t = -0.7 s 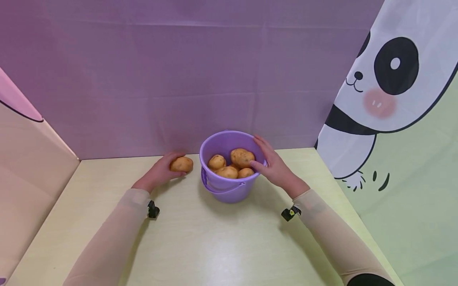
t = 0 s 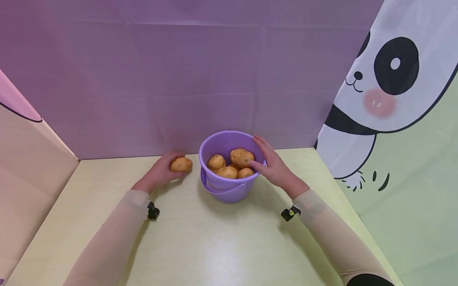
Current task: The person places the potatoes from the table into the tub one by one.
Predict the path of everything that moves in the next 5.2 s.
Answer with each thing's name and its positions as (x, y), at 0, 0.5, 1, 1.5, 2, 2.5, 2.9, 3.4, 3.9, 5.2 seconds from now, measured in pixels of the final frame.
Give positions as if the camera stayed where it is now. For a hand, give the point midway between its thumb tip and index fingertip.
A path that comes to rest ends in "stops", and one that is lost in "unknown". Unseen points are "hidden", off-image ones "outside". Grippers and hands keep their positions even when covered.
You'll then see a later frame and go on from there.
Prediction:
oval golden potato: (181, 164) (177, 165) (175, 163) (173, 161) (171, 157) (169, 149) (173, 144) (185, 138) (199, 136) (226, 143)
left hand: (180, 164) (177, 164) (175, 163) (173, 161) (171, 157) (171, 150) (175, 145) (185, 140) (199, 138) (224, 145)

